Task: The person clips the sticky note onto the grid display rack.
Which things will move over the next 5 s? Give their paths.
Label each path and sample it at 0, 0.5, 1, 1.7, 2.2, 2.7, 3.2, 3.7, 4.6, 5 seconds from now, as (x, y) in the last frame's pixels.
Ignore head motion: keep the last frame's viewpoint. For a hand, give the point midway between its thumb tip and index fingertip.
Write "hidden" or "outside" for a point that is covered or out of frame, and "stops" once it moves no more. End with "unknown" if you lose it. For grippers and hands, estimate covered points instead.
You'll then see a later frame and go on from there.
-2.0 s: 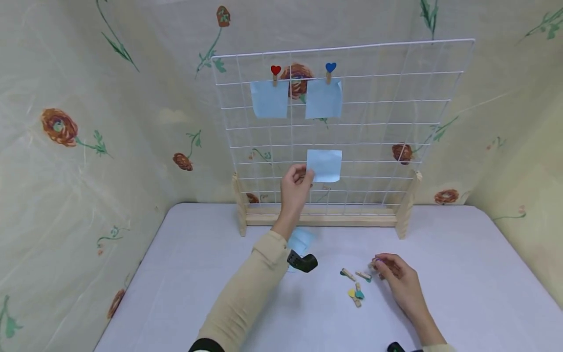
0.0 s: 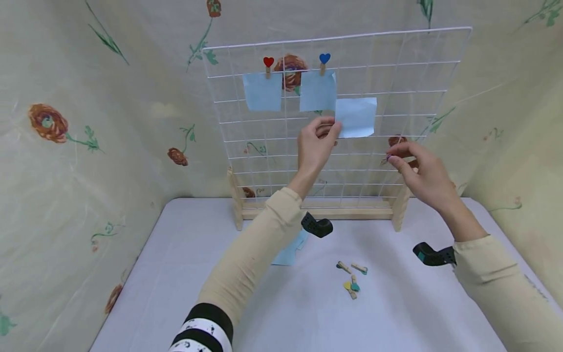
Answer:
light blue sticky note: (355, 117) (355, 105) (357, 98) (363, 94) (369, 94) (376, 91) stops
wooden clip with purple heart: (385, 160) (395, 136) (394, 122) (399, 112) (401, 109) (405, 105) (403, 102) (402, 86) (394, 62) (390, 64)
left hand: (346, 126) (345, 115) (347, 109) (353, 104) (358, 104) (364, 101) stops
right hand: (393, 158) (402, 134) (401, 123) (407, 113) (410, 109) (413, 105) (412, 101) (410, 87) (403, 61) (398, 63)

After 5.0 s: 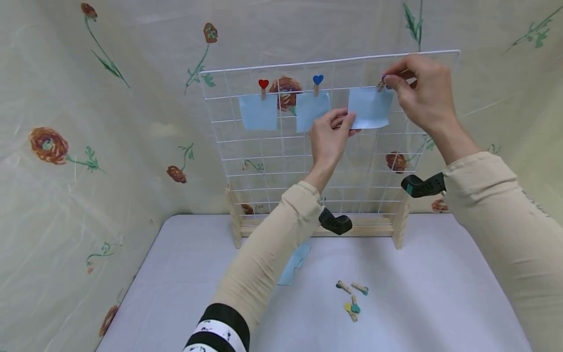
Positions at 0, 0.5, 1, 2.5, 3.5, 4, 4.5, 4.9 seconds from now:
left hand: (359, 117) (360, 116) (360, 117) (360, 116) (359, 126) (357, 130) (350, 137) (349, 145)
right hand: (390, 82) (383, 82) (380, 85) (379, 84) (380, 82) (386, 84) (380, 114) (382, 125)

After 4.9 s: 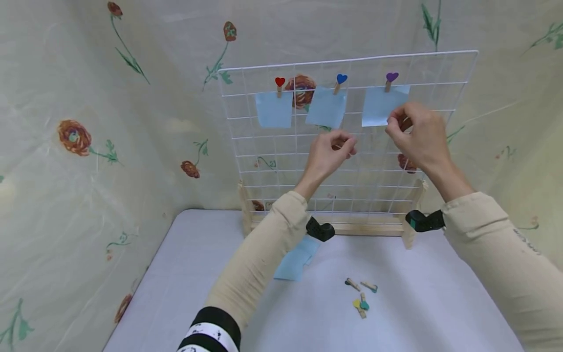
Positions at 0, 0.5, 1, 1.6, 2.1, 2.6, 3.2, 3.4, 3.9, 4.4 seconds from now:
left hand: (361, 145) (357, 151) (351, 158) (340, 172) (332, 184) (326, 197) (316, 213) (312, 219) (301, 231) (294, 239)
right hand: (396, 126) (394, 142) (393, 160) (390, 181) (389, 198) (385, 217) (384, 232) (383, 237) (384, 250) (384, 258)

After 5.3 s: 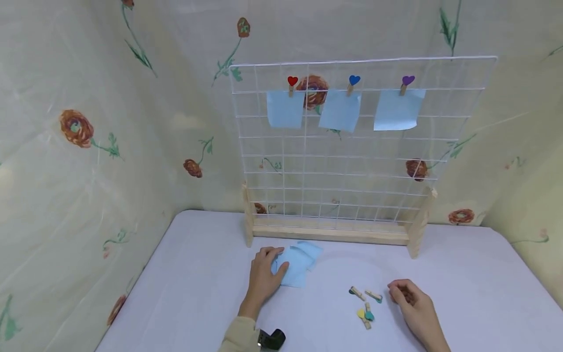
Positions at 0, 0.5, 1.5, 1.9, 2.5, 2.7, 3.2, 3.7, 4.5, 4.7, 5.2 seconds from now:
light blue sticky note: (293, 268) (296, 266) (300, 263) (301, 263) (297, 266) (296, 266) (297, 257) (294, 253) (289, 242) (292, 239) (292, 211)
left hand: (296, 250) (297, 251) (299, 255) (300, 257) (298, 257) (295, 255) (290, 250) (286, 248) (282, 241) (283, 238) (282, 212)
right hand: (392, 275) (391, 276) (393, 277) (393, 276) (392, 277) (391, 276) (391, 276) (390, 277) (385, 280) (381, 283) (374, 296)

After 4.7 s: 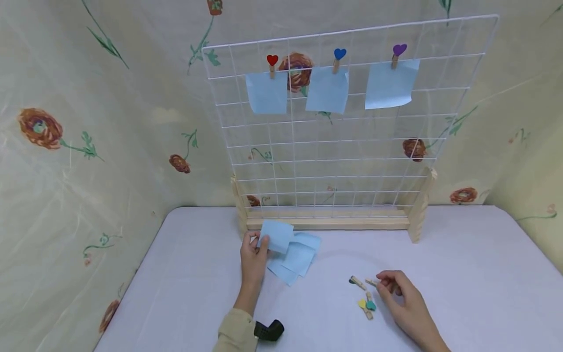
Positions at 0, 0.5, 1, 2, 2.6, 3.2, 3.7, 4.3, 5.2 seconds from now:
light blue sticky note: (276, 236) (272, 205) (272, 177) (270, 153) (271, 149) (272, 147) (275, 145) (276, 143) (281, 144)
wooden clip with yellow heart: (365, 309) (365, 309) (366, 305) (368, 301) (376, 295) (381, 295) (378, 297) (376, 293) (378, 284)
left hand: (277, 232) (275, 204) (273, 179) (272, 157) (272, 154) (274, 151) (277, 149) (279, 145) (285, 146)
right hand: (381, 272) (374, 286) (371, 293) (377, 292) (378, 282) (383, 278) (380, 280) (384, 280) (385, 268)

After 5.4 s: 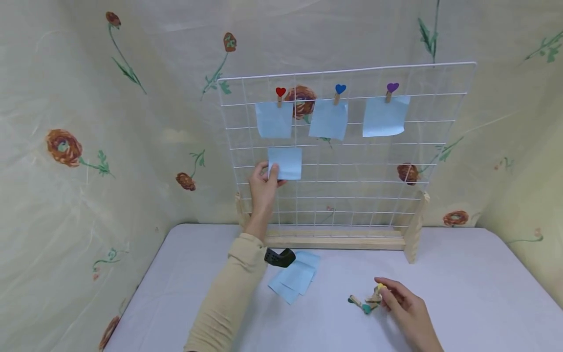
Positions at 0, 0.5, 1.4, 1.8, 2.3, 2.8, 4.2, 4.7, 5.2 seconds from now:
wooden clip with yellow heart: (377, 290) (368, 265) (350, 231) (343, 222) (333, 210) (325, 193) (302, 161) (297, 156) (291, 152)
right hand: (382, 276) (375, 256) (359, 224) (351, 218) (342, 208) (333, 191) (311, 162) (305, 155) (299, 150)

